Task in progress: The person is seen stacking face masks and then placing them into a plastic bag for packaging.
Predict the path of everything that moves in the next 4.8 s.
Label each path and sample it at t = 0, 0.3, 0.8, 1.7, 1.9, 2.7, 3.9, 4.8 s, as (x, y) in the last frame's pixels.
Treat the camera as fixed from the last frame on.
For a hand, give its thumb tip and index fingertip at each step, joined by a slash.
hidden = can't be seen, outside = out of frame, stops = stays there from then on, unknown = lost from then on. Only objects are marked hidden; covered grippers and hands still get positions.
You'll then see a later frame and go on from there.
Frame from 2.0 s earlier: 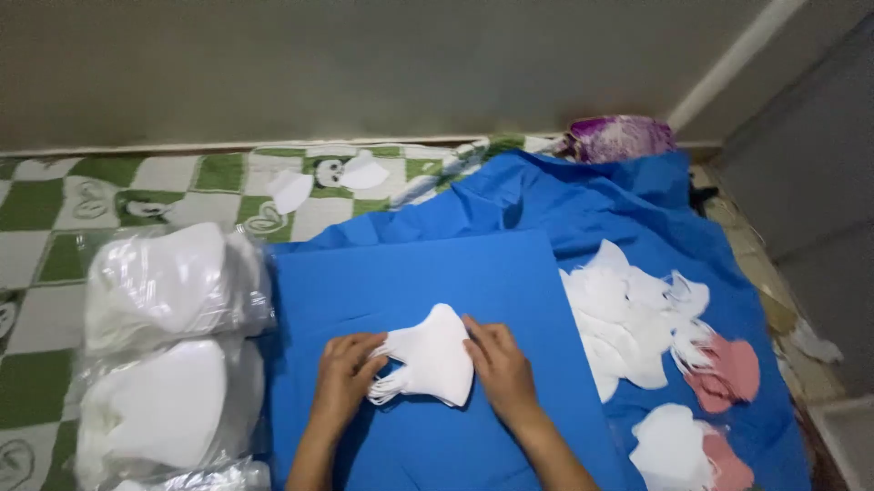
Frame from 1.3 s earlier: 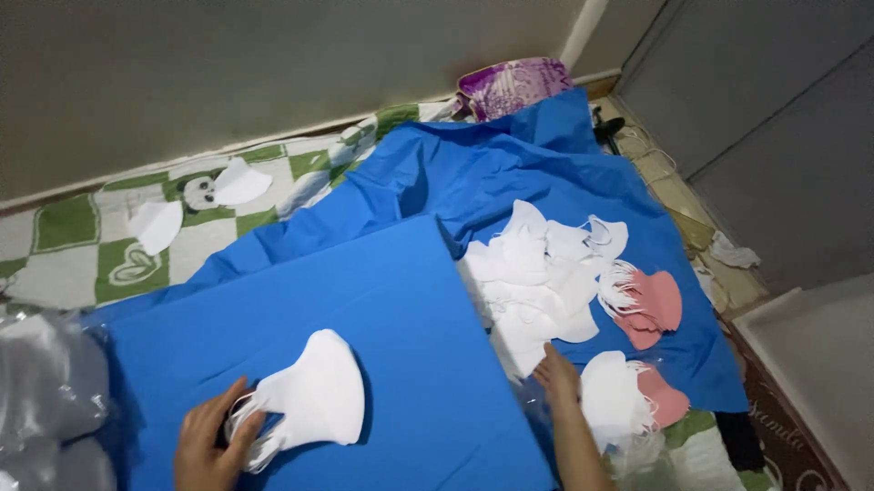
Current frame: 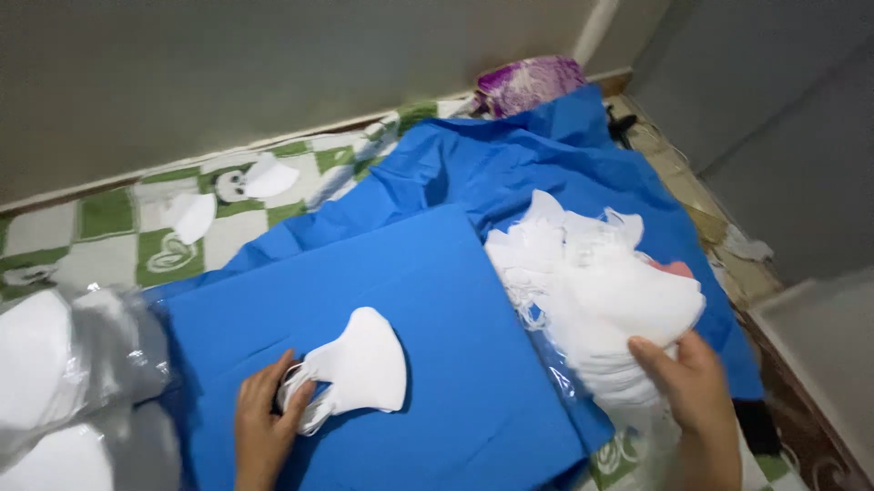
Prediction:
fanned bunch of white face masks: (625, 316) (455, 319) (445, 321) (444, 331) (446, 330) (409, 323) stops
single white face mask: hidden hidden hidden hidden hidden hidden (445, 296) (378, 396)
left hand: (314, 388)/(291, 356) (316, 387)/(293, 352) (305, 386)/(284, 353) (301, 384)/(284, 358) (305, 388)/(288, 360) (325, 398)/(307, 369) (338, 404)/(321, 370) (356, 411)/(321, 347)
right hand: (640, 348)/(644, 329) (479, 311)/(480, 268) (458, 301)/(464, 264) (454, 300)/(457, 269) (455, 301)/(458, 270) (470, 313)/(469, 281) (451, 336)/(446, 310) (434, 364)/(419, 346)

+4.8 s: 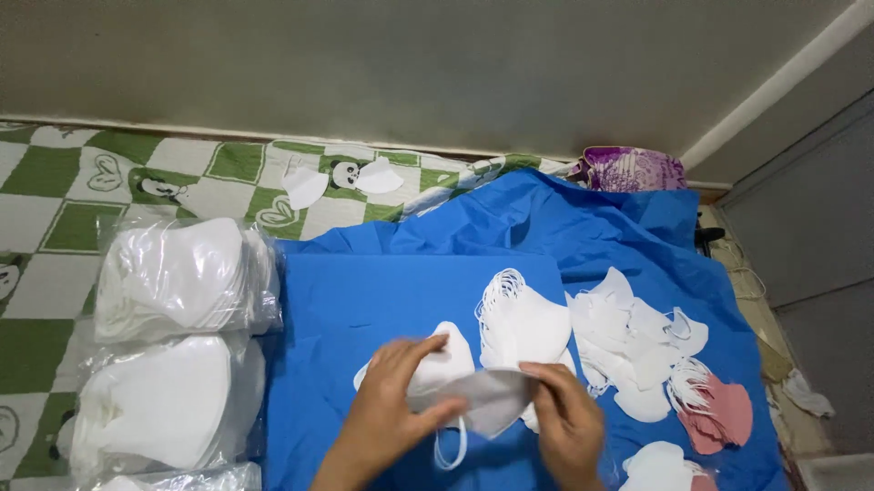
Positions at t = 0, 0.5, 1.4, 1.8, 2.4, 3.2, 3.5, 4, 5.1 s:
single white face mask: (485, 401) (449, 389) (440, 378) (440, 378) (440, 378) (440, 378) (440, 378) hidden hidden
single white face mask: hidden hidden hidden (537, 329) (538, 331) (539, 337) (537, 334) (513, 373) (431, 377)
left hand: (467, 408)/(445, 340) (411, 390)/(408, 362) (384, 387)/(380, 368) (401, 378)/(391, 348) (410, 382)/(408, 356) (414, 384)/(414, 360) (416, 385)/(414, 360) (480, 404)/(436, 314) (385, 378)/(382, 364)
right hand: (534, 390)/(525, 368) (486, 373)/(488, 345) (493, 368)/(492, 344) (536, 376)/(544, 350) (538, 372)/(534, 353) (524, 375)/(533, 356) (517, 358)/(530, 355) (556, 388)/(549, 363) (459, 355)/(466, 328)

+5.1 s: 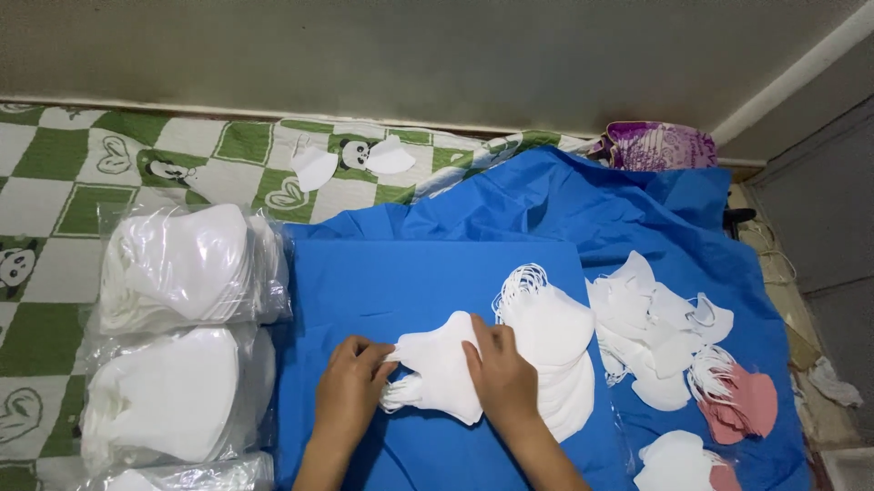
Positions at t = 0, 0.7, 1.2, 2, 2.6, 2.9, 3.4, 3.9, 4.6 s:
single white face mask: hidden (553, 329) (516, 401) (441, 368) (449, 369) stops
left hand: (392, 368)/(389, 353) (432, 384)/(428, 355) (499, 426)/(484, 354) (394, 370)/(393, 351) (395, 373)/(385, 344) (420, 381)/(415, 346) (424, 383)/(421, 354) stops
right hand: (468, 345)/(476, 317) (569, 368)/(564, 334) (575, 387)/(576, 372) (475, 361)/(475, 336) (518, 368)/(516, 340) (542, 377)/(544, 349) (548, 374)/(546, 348) (554, 374)/(547, 348) (557, 371)/(550, 363)

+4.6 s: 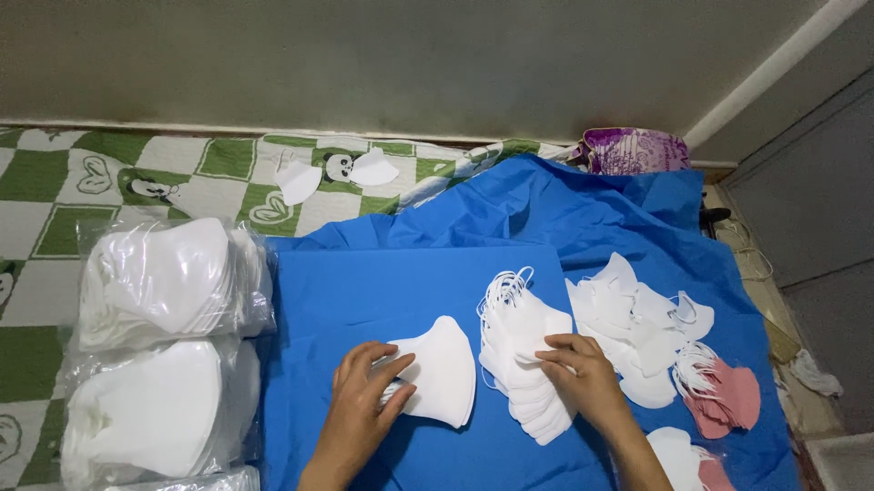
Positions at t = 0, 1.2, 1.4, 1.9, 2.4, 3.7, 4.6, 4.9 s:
neat stack of white face masks: (437, 374) (437, 374) (437, 374) (437, 374) (437, 374) (437, 399) (441, 430) (439, 424)
single white face mask: (537, 334) (593, 323) (522, 363) (457, 384) (438, 376) hidden hidden hidden
left hand: (412, 390)/(412, 362) (421, 387)/(417, 355) (436, 403)/(421, 347) (401, 383)/(407, 355) (386, 382)/(385, 351) (438, 412)/(440, 372) (445, 423)/(441, 385) (450, 434)/(446, 377)
right hand: (545, 369)/(538, 361) (638, 348)/(653, 341) (572, 365)/(584, 353) (498, 370)/(504, 339) (477, 365)/(479, 337) (472, 412)/(485, 342) (456, 446)/(491, 368) (455, 437)/(495, 363)

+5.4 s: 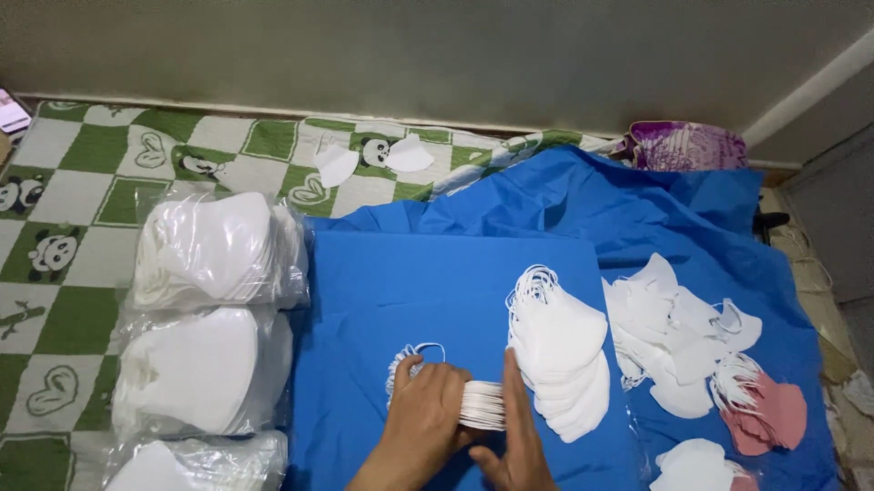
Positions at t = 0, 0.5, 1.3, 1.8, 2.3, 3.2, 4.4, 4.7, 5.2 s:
neat stack of white face masks: (475, 405) (473, 404) (474, 395) (472, 397) (474, 391) (457, 382) (470, 388) stops
clear plastic bag: hidden hidden hidden hidden hidden hidden (644, 437) (643, 436) (732, 470)
left hand: (474, 418)/(470, 381) (469, 417)/(471, 382) (467, 407)/(464, 378) (468, 406)/(464, 383) (468, 401)/(466, 378) (431, 381)/(424, 362) (418, 378)/(410, 339) (419, 381)/(413, 344) (435, 379)/(433, 346)
right hand: (475, 444)/(504, 364) (476, 445)/(495, 374) (531, 397)/(504, 351) (529, 394)/(514, 349) (519, 401)/(499, 351) (477, 373)/(499, 351) outside (642, 466)/(666, 453) (717, 465)/(734, 483)

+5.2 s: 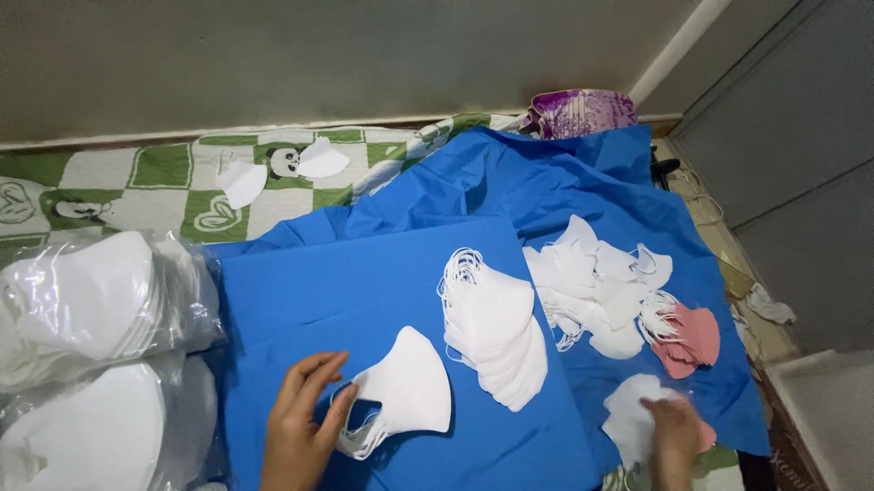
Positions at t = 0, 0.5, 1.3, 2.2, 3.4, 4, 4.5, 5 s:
neat stack of white face masks: (406, 389) (406, 389) (406, 389) (406, 389) (406, 389) (404, 393) (407, 393) (406, 409)
clear plastic bag: (655, 402) (518, 310) (340, 274) (348, 271) (343, 271) (343, 281) stops
left hand: (354, 394)/(347, 360) (423, 390)/(394, 311) (327, 324)/(279, 296) (329, 327)/(327, 326) (340, 327)/(330, 341) (394, 368)/(372, 353) (396, 376)/(379, 355) (399, 401)/(384, 378)
right hand: (643, 401)/(659, 413) (527, 316)/(508, 308) (389, 318)/(384, 310) (391, 315)/(400, 314) (404, 305)/(405, 303) (416, 371)/(427, 334) (418, 370)/(428, 334) (420, 387)/(424, 348)

